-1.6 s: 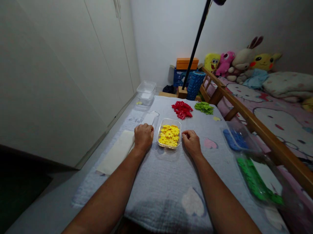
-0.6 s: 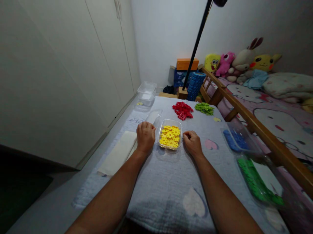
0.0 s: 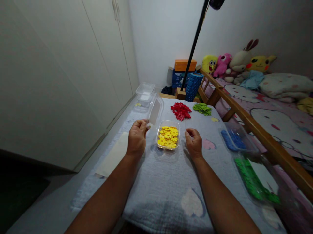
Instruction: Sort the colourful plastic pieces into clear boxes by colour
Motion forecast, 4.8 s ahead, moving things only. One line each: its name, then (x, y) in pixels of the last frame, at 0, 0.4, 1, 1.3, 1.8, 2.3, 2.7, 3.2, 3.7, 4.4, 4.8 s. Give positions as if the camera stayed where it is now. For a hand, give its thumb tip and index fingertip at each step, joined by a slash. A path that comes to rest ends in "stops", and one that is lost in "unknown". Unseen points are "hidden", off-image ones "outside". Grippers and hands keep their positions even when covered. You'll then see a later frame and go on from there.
clear plastic lid with white label: (156, 110) (171, 120) (170, 129) (168, 132) stops
left hand: (145, 122)/(145, 124) (155, 127)/(155, 129) (161, 133)/(157, 140) (158, 135)/(155, 142) (159, 134)/(157, 138) (161, 134)/(159, 131) stops
right hand: (186, 133)/(186, 132) (179, 135)/(187, 122) (181, 136)/(181, 128) (179, 137)/(179, 130) (179, 138)/(178, 131) (179, 138)/(178, 131) (179, 139)/(179, 130) (176, 136)/(178, 131) stops

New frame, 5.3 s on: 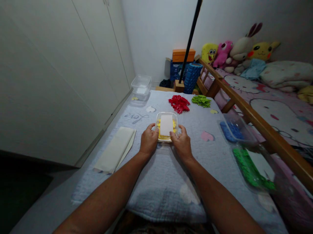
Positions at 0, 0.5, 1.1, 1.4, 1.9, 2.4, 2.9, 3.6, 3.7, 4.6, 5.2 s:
clear plastic lid with white label: (167, 125) (167, 125) (166, 126) (166, 125) (174, 123) (185, 120) (182, 120) (165, 120) (164, 118) (161, 113) (162, 113)
clear box of yellow pieces: (167, 129) (167, 129) (166, 129) (166, 129) (174, 127) (185, 124) (182, 124) (165, 124) (164, 121) (162, 117) (162, 117)
left hand: (160, 128)/(158, 125) (160, 128)/(158, 125) (160, 128)/(157, 126) (158, 127)/(158, 125) (160, 130)/(158, 124) (161, 132)/(160, 126) (164, 132)/(163, 128) (158, 120)/(157, 120) (156, 117)/(155, 118) (154, 115)/(151, 112) (153, 115)/(151, 112)
right hand: (172, 132)/(177, 125) (173, 132)/(177, 125) (172, 131)/(178, 124) (175, 129)/(179, 124) (185, 126)/(187, 122) (197, 123)/(198, 123) (190, 122)/(189, 125) (192, 112)/(194, 111) (194, 111)/(198, 109) (200, 104)/(202, 98) (204, 108)/(202, 105)

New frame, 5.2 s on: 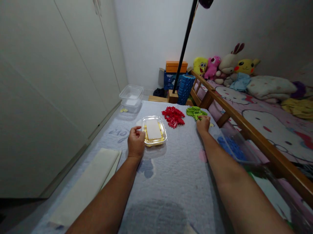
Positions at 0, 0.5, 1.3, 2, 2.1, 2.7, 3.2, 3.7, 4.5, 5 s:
bunch of lime green plastic pieces: (196, 113) (196, 115) (194, 117) (186, 138) (183, 140) (176, 146) (182, 150) stops
right hand: (199, 121)/(197, 118) (196, 121)/(197, 119) (194, 123)/(195, 120) (193, 147)/(190, 143) (191, 151)/(188, 149) (174, 148)/(173, 142) (191, 117)/(194, 112) (188, 113)/(190, 110) (191, 116)/(195, 111) (192, 117)/(192, 116)

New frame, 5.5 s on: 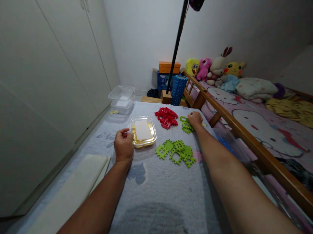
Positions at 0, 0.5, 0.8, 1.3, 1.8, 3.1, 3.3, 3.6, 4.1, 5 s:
bunch of lime green plastic pieces: (175, 151) (175, 151) (175, 151) (176, 155) (176, 156) (170, 171) (171, 169) (170, 168) (169, 169) (168, 165)
left hand: (133, 133)/(129, 130) (132, 133)/(129, 130) (133, 133)/(129, 130) (132, 133)/(129, 130) (132, 133)/(129, 130) (132, 133)/(129, 130) (133, 133)/(129, 130) (132, 133)/(123, 130) (166, 221)/(162, 168) (167, 190)/(159, 155)
right hand: (190, 116)/(190, 115) (187, 117)/(192, 116) (183, 123)/(186, 122) (179, 137)/(181, 136) (178, 128)/(178, 123) (181, 153)/(178, 153) (188, 152)/(188, 145) (177, 156)/(184, 143) (178, 156)/(178, 145) (175, 159)/(178, 149)

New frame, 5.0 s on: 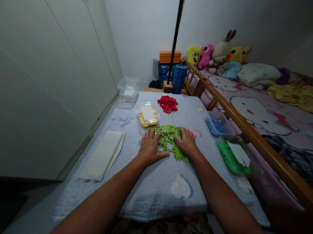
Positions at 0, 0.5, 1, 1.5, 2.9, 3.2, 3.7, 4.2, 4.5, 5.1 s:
clear plastic lid with white label: (148, 113) (148, 113) (147, 113) (147, 114) (152, 112) (153, 112) (155, 112) (179, 110) (189, 109) (193, 105)
clear box of yellow pieces: (148, 117) (148, 117) (148, 117) (148, 117) (152, 116) (153, 116) (155, 116) (179, 113) (189, 112) (191, 109)
bunch of lime green plastic pieces: (169, 140) (169, 139) (165, 138) (164, 137) stops
left hand: (168, 154)/(162, 131) (165, 144)/(159, 129) (143, 117)/(138, 116) (143, 120)/(138, 117) (147, 118)/(144, 117) (148, 119)/(145, 116) (150, 120)/(147, 116) (152, 122)/(149, 117) (150, 123)/(149, 119) (149, 123)/(149, 121)
right hand: (175, 135)/(177, 127) (174, 154)/(178, 131) (176, 153)/(176, 142) (181, 136)/(179, 139) (158, 123)/(156, 122) (157, 121)/(159, 118) (166, 117)/(164, 117) unknown

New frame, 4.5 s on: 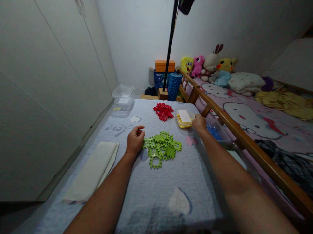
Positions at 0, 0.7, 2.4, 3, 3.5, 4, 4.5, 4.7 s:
clear plastic lid with white label: (185, 116) (188, 113) hidden (202, 112) (202, 112) stops
clear box of yellow pieces: (184, 120) (187, 116) hidden (200, 115) (200, 115) stops
right hand: (196, 120)/(193, 119) (182, 120)/(182, 118) unknown

